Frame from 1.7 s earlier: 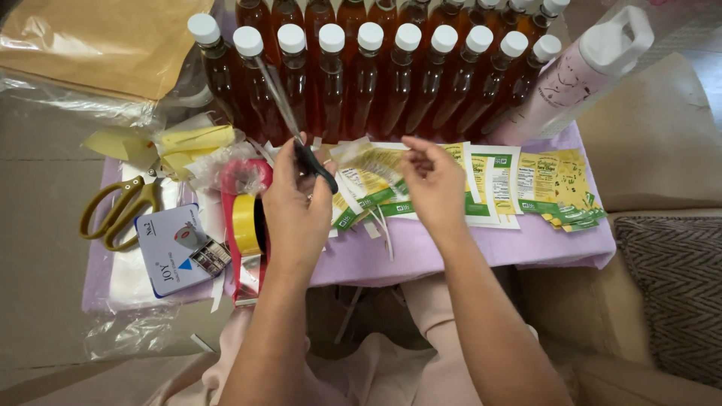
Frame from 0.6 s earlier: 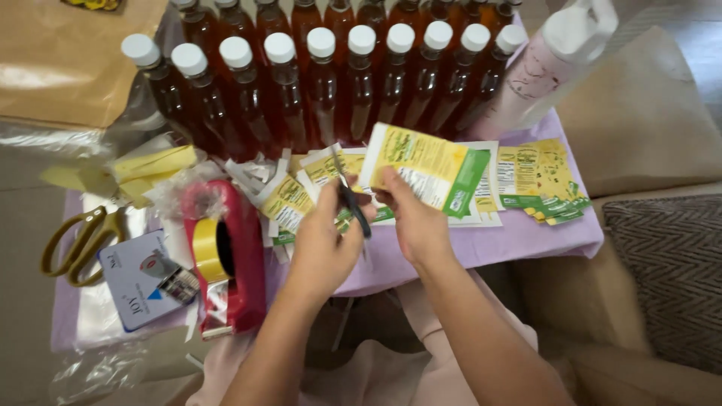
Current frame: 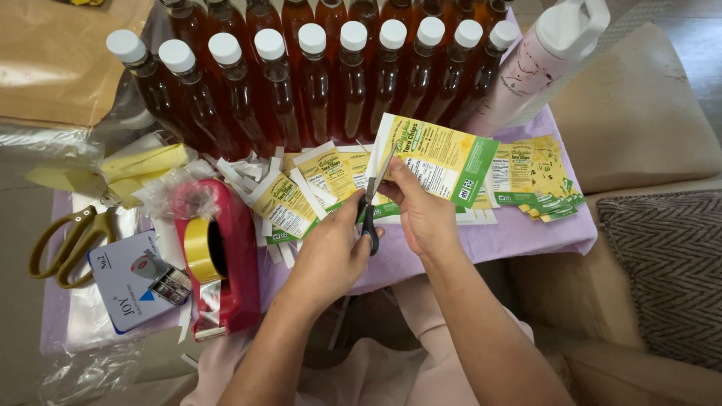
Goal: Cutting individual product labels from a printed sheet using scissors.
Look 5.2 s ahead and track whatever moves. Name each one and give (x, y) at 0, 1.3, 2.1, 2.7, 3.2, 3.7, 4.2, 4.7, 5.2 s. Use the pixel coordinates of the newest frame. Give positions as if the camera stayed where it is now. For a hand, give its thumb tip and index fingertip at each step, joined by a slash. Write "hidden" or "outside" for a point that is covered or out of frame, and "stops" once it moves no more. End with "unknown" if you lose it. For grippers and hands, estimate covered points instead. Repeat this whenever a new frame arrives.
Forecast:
black-handled scissors: (370, 197) (368, 193) (361, 190) (364, 187) (347, 186) (312, 164) (187, 176) (199, 169) (217, 173)
yellow and green chips label: (432, 160) (430, 160) (413, 174) (411, 173) (498, 164) (536, 176) stops
yellow and green chips label: (287, 206) (287, 206) (287, 206) (287, 206) (287, 206) (287, 206) (277, 210) (281, 198) (292, 184)
left hand: (363, 238)/(359, 195) (365, 235)/(358, 205) (360, 235)/(355, 207) (362, 232)/(358, 208) (375, 213)/(355, 198) (339, 200)/(324, 167) (243, 180)/(202, 153) (243, 172)/(196, 147) (273, 178)/(248, 164)
right hand: (389, 156)/(395, 142) (386, 154)/(398, 140) (371, 183)/(388, 166) (372, 179)/(387, 166) (465, 144)/(465, 149) (421, 144)/(419, 142) (292, 241)/(293, 216) (336, 191)/(331, 188) (362, 194)/(355, 189)

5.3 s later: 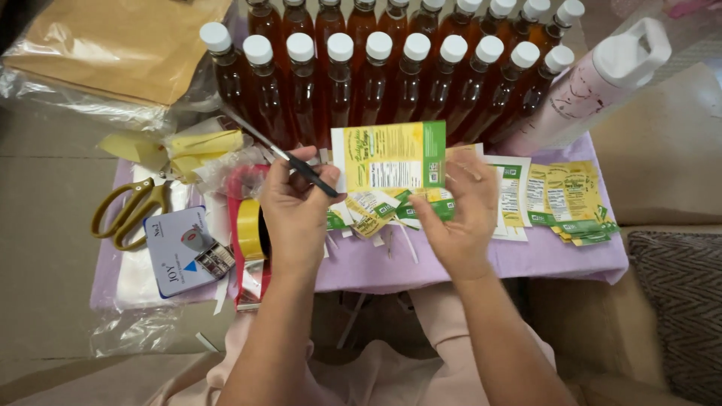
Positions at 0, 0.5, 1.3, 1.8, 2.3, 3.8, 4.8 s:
black-handled scissors: (283, 156) (392, 184) (415, 198) (414, 195) (413, 195) (396, 194) (356, 166)
yellow and green chips label: (389, 157) (473, 170) (486, 167) (485, 167) (486, 168) (457, 180) (567, 196)
left hand: (336, 168)/(312, 152) (402, 231)/(393, 190) (405, 240)/(400, 197) (404, 240)/(402, 198) (400, 239)/(402, 204) (391, 232)/(391, 216) (390, 193)/(368, 163)
right hand: (413, 187)/(430, 168) (426, 179)/(429, 176) (435, 163)/(441, 154) (437, 160)/(443, 153) (436, 158)/(446, 152) (408, 173)/(416, 169) (539, 174)/(523, 163)

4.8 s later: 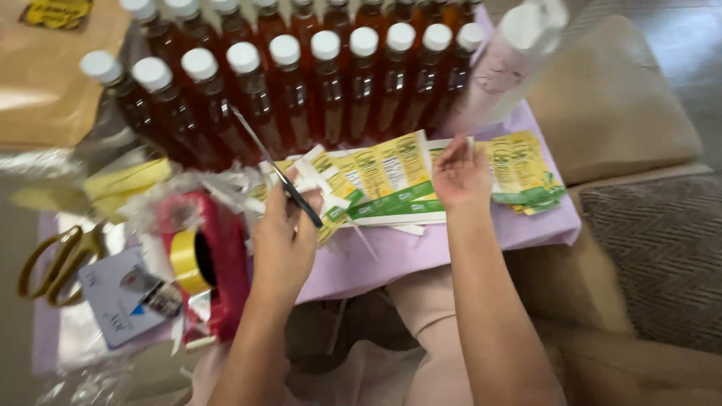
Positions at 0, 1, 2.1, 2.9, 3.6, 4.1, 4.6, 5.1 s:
black-handled scissors: (282, 178) (240, 166) (345, 200) (342, 200) (342, 196) (342, 198) (334, 196) (333, 194)
yellow and green chips label: hidden (328, 177) (400, 161) (394, 162) (396, 163) (397, 163) (383, 174) (380, 172)
left hand: (321, 200)/(297, 172) (285, 193)/(251, 164) (342, 246)/(332, 201) (344, 243)/(333, 205) (339, 243)/(334, 206) (339, 242)/(338, 213) (336, 235)/(326, 207) (335, 234)/(333, 208)
right hand: (484, 150)/(467, 142) (358, 169)/(369, 145) (368, 162)/(370, 160) (364, 162)/(365, 159) (364, 161)/(367, 158) (365, 171)/(366, 167) (353, 189)/(362, 175) (349, 184)/(359, 176)

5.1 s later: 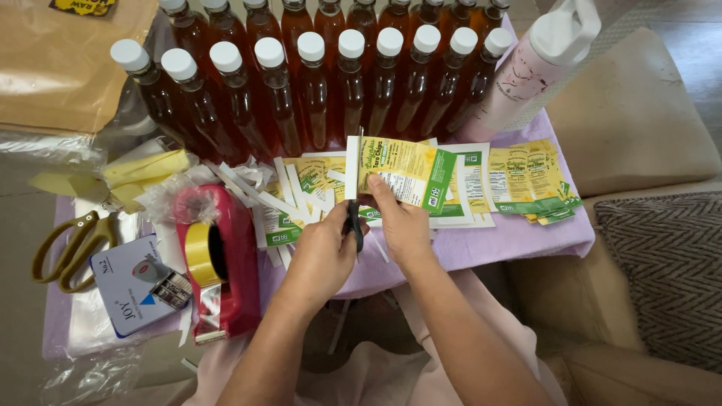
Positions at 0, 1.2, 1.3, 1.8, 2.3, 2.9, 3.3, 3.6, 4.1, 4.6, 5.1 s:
black-handled scissors: (355, 194) (194, 175) (193, 174) (196, 173) (313, 185) (226, 161) (216, 163) (192, 167) (173, 172) (190, 168) (223, 161)
yellow and green chips label: (404, 174) (520, 182) stops
yellow and green chips label: hidden (332, 223) (333, 219) (321, 197) (333, 186) (291, 146) (290, 151) (274, 148) (251, 145) (261, 145) (294, 155)
yellow and green chips label: hidden hidden hidden hidden hidden hidden (320, 213) (316, 209) (302, 217) (330, 178) (311, 169)
left hand: (355, 234)/(354, 207) (250, 181)/(228, 160) (252, 180)/(228, 159) (246, 178)/(225, 158) (306, 216)/(302, 182) (265, 176)/(239, 159) (259, 176)/(232, 160) (243, 174)/(212, 163) (231, 174)/(195, 165) (247, 176)/(216, 164) (272, 180)/(238, 159)
right hand: (371, 185)/(380, 177) (329, 228)/(335, 201) (322, 242)/(336, 200) (341, 211)/(341, 181) (354, 181)/(345, 179) (324, 232)/(340, 199) (317, 234)/(317, 211) (327, 218)/(325, 209) (332, 219)/(332, 211) (359, 187)/(363, 181) (329, 217)/(340, 177)

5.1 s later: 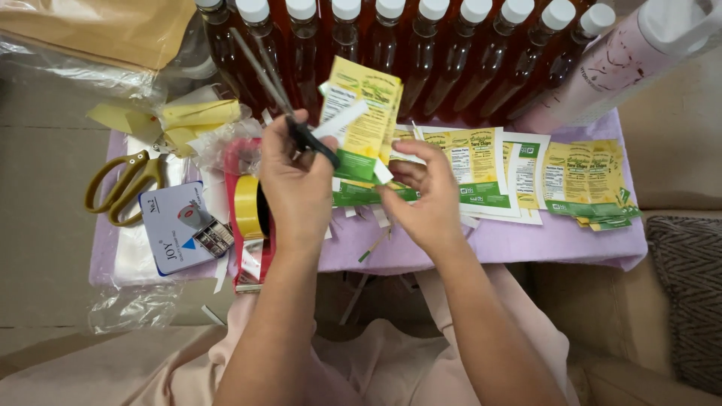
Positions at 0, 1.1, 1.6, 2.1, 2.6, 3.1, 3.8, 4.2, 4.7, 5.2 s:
black-handled scissors: (287, 114) (260, 112) (256, 110) (253, 115) (281, 126) (366, 137) (322, 123) (298, 121) (286, 122) (281, 116)
yellow and green chips label: (359, 117) (337, 111) (334, 108) (335, 110) (357, 120) (418, 159) (411, 161) (483, 154) (598, 188) (587, 189)
yellow and green chips label: (372, 135) (349, 128) (347, 128) (348, 137) (371, 140) (424, 171) (419, 170) (483, 165) hidden hidden
yellow and green chips label: hidden (346, 191) (352, 197) (401, 153) (383, 153) (433, 172) (431, 168) (489, 166) hidden hidden
left hand: (332, 141)/(302, 114) (317, 129)/(274, 107) (318, 129)/(273, 107) (313, 131)/(275, 111) (337, 141)/(298, 123) (383, 171)/(363, 137) (357, 150)/(339, 130) (315, 141)/(291, 114) (308, 153)/(287, 113) (315, 139)/(280, 111)
right hand: (380, 188)/(399, 148) (367, 206)/(368, 199) (376, 202)/(371, 194) (420, 161)/(421, 159) (388, 177)/(411, 138) (426, 161)/(421, 156) (431, 153)/(420, 155) (496, 157)/(509, 141) (610, 189)/(633, 158) (418, 210)/(408, 190)

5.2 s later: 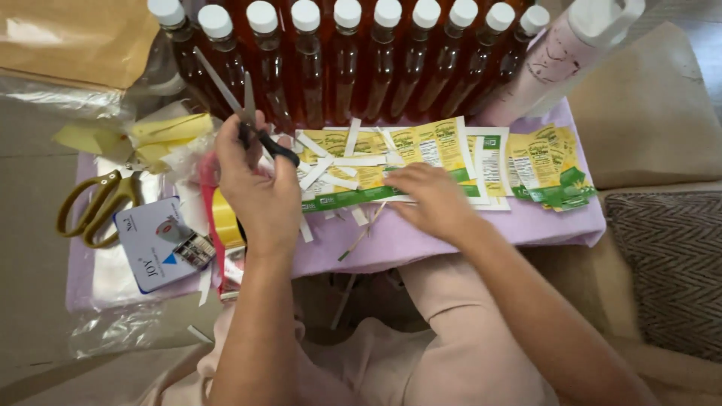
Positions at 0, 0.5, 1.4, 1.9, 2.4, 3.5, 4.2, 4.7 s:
black-handled scissors: (248, 122) (239, 123) (244, 127) (261, 129) (263, 125) (273, 130) (285, 131) (290, 131)
printed sheet of labels: (378, 167) (359, 167) (385, 182) (393, 174) (377, 167) (396, 175) stops
stack of yellow and green labels: (549, 170) (549, 170) (549, 170) (549, 170) (549, 170) (546, 167) (550, 153) (548, 152)
left hand: (284, 142)/(247, 117) (273, 141)/(237, 119) (283, 151)/(250, 121) (297, 147)/(265, 119) (295, 145)/(264, 118) (311, 151)/(284, 124) (324, 149)/(296, 123) (330, 152)/(302, 126)
right hand: (391, 205)/(380, 186) (376, 191)/(375, 190) (331, 232)/(334, 198) (333, 222)/(333, 217) (346, 198)/(345, 195) (544, 206)/(541, 202) (524, 169)/(562, 157) (525, 166)/(574, 143)

